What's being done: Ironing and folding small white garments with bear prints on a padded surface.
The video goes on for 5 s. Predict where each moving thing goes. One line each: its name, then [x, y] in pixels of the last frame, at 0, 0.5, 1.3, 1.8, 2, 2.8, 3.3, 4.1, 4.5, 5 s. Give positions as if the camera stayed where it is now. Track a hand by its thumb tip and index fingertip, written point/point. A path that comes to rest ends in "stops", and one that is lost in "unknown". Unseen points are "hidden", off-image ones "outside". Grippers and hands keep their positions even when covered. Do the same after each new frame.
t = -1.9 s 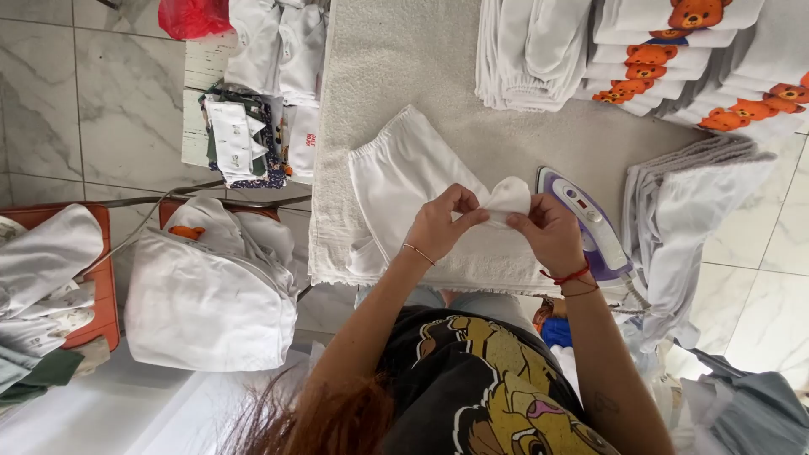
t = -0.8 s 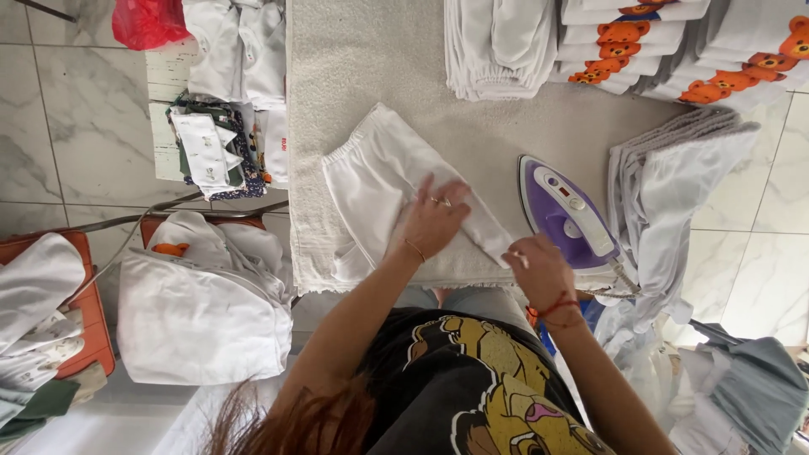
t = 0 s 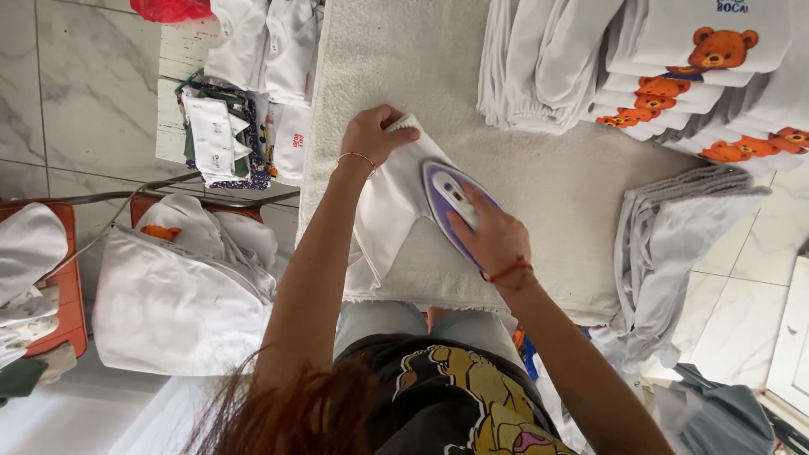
purple and white iron: [460, 209] [499, 266] [437, 217] [405, 190] [403, 184] [550, 219] [566, 223] stops
white footed baby pants: [398, 190] [399, 182] [378, 194] [362, 217] [362, 214] [400, 200] [402, 202] [440, 274] [503, 286] [405, 255]
left hand: [418, 137]/[403, 126] [403, 120]/[395, 125] [334, 230]/[335, 238] [327, 239]/[327, 246] [333, 236]/[331, 242] [370, 182]/[342, 165] [386, 201]/[369, 189] [448, 262]/[475, 254] [439, 332]/[423, 294] [332, 227]/[327, 214]
right hand: [449, 214]/[461, 183] [494, 279]/[508, 249] [434, 240]/[411, 220] [395, 214]/[377, 188] [394, 214]/[379, 187] [542, 217]/[566, 194] [443, 228]/[438, 217] [436, 267]/[448, 232] [561, 304]/[557, 260] [493, 279]/[506, 254]

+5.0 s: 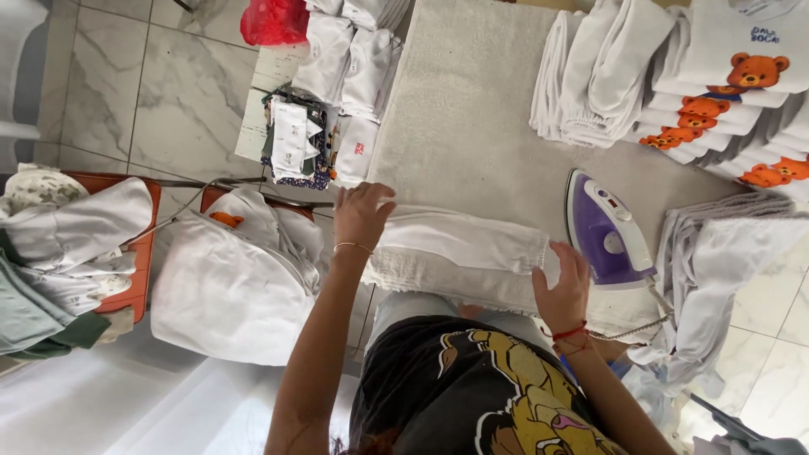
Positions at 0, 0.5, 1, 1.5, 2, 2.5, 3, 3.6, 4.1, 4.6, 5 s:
white footed baby pants: [458, 238] [442, 242] [447, 232] [444, 232] [456, 233] [458, 235] [447, 229] [494, 236] [494, 236] [501, 238] [509, 242]
left hand: [395, 208]/[392, 195] [358, 252]/[351, 245] [356, 203]/[350, 206] [359, 207]/[349, 214] [481, 275]/[473, 263] [440, 237]/[433, 237] [371, 215]/[353, 211] [481, 251]/[489, 234] [495, 252]/[491, 242] [487, 264]/[489, 240] [489, 252]/[483, 231]
right hand: [537, 268]/[552, 243] [525, 262]/[525, 262] [519, 225]/[526, 230] [460, 266]/[472, 222] [532, 272]/[543, 274] [487, 262]/[504, 245] [451, 258]/[449, 242] [524, 248]/[532, 232] [508, 243]/[519, 231] [525, 242]/[530, 243] [554, 277]/[559, 284]

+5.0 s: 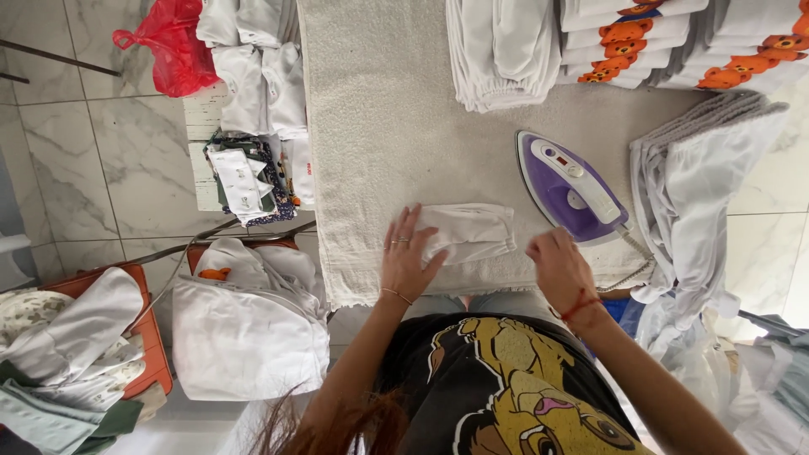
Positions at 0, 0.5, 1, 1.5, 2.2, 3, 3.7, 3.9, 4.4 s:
white footed baby pants: [468, 231] [406, 189] [409, 33] [411, 57] stops
white footed baby pants: [708, 167] [708, 167] [708, 167] [737, 155] [793, 248] [526, 222] [524, 236] [493, 285] [449, 265]
left hand: [448, 251]/[436, 231] [391, 180]/[376, 162] [426, 118]/[434, 104] [565, 234]/[581, 229] outside [415, 211]/[375, 213] [514, 347]/[470, 228] [513, 323]/[483, 264] [390, 320]/[373, 292]
right hand: [526, 250]/[534, 254] [548, 282]/[549, 267] [646, 249]/[652, 250] [675, 188]/[690, 182] outside [745, 267]/[746, 249] [578, 396]/[543, 300] [538, 313]/[552, 260] [609, 317]/[611, 298]

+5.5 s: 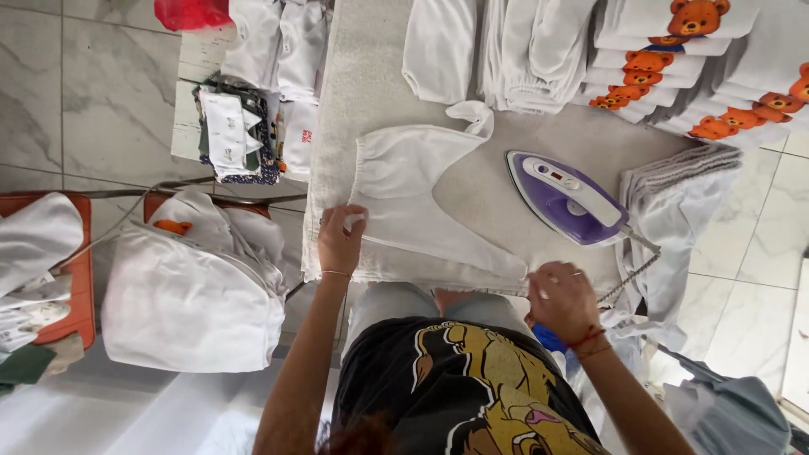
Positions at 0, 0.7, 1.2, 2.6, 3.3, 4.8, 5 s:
purple and white iron: [568, 198] [500, 259] [489, 254] [529, 269] [462, 235] [591, 218] [591, 218]
white footed baby pants: [407, 192] [399, 185] [395, 190] [385, 192] [394, 185] [413, 195] [398, 188]
left hand: [361, 223]/[360, 214] [351, 218]/[359, 209] [342, 221]/[352, 210] [332, 222]/[342, 209] [349, 196]/[347, 182] [402, 134]/[384, 127] [456, 180]/[456, 176]
right hand: [529, 279]/[530, 280] [484, 274]/[482, 248] [473, 273]/[461, 240] [517, 292]/[512, 260] [440, 248]/[448, 214] [525, 239]/[529, 240] [510, 249]/[524, 246]

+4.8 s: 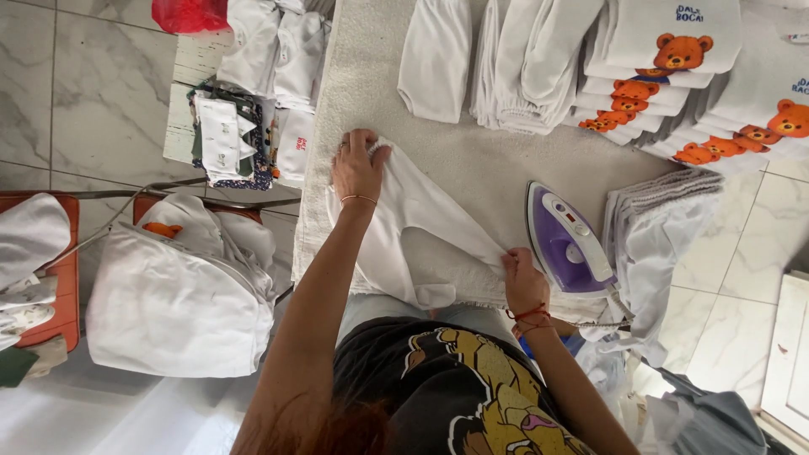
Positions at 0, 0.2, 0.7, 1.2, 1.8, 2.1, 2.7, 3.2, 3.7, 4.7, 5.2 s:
purple and white iron: [568, 239] [568, 239] [568, 239] [568, 239] [568, 239] [568, 239] [568, 239] [568, 239] [568, 239] [424, 202] [460, 233]
white footed baby pants: [398, 209] [383, 201] [392, 201] [390, 203] [389, 202] [389, 202] [388, 201] [389, 201] [387, 205] [374, 217] [377, 212]
left hand: [388, 149]/[370, 141] [440, 195]/[440, 192] [471, 252]/[479, 229] [481, 230]/[472, 220] [478, 222]/[471, 223] [485, 227]/[469, 219] [477, 232]/[469, 221] [473, 266]/[489, 229] [476, 289]/[499, 246] [377, 146]/[367, 147] [370, 146]/[362, 149]
right hand: [506, 254]/[510, 255] [491, 264]/[505, 262] [511, 270]/[515, 273] [502, 230]/[500, 215] [492, 222]/[496, 221] [486, 221]/[493, 222] [497, 219]/[494, 222] [485, 260]/[495, 251] [501, 276]/[501, 265] [407, 206]/[412, 175] [444, 239]/[455, 209]

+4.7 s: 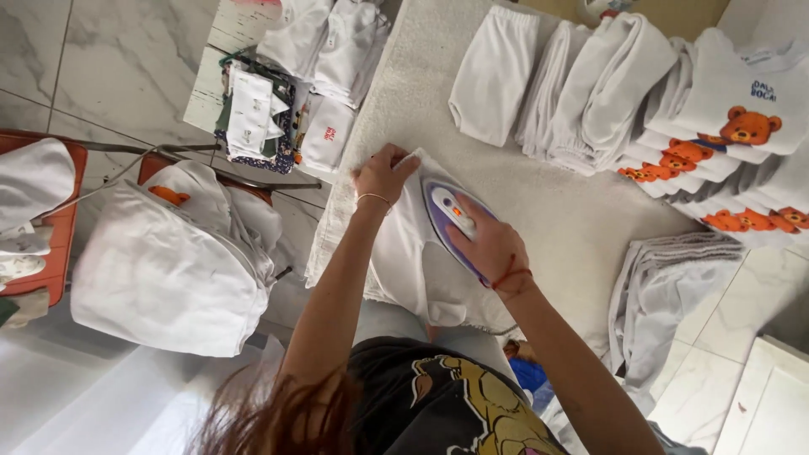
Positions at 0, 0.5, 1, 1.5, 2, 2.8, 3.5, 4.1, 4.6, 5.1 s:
purple and white iron: [460, 225] [484, 262] [461, 242] [433, 226] [409, 222] [385, 225] [395, 255] [559, 264] [667, 338] [667, 338]
white footed baby pants: [404, 230] [409, 225] [399, 229] [383, 231] [375, 243] [379, 251] [377, 241] [417, 231] [501, 343] [575, 296]
left hand: [422, 160]/[409, 158] [415, 159]/[405, 160] [384, 230]/[353, 214] [346, 249]/[343, 254] [341, 260]/[342, 263] [378, 295]/[366, 300] [379, 303]/[362, 306] [386, 217]/[370, 201] [566, 382]/[537, 339] [633, 361]/[596, 328]
right hand: [447, 228]/[455, 197] [477, 267]/[491, 238] [455, 250]/[464, 214] [437, 234]/[437, 199] [420, 241]/[401, 218] [402, 231]/[381, 203] [409, 272]/[383, 250] [553, 246]/[574, 223] [472, 339]/[488, 298] [540, 314]/[540, 284]

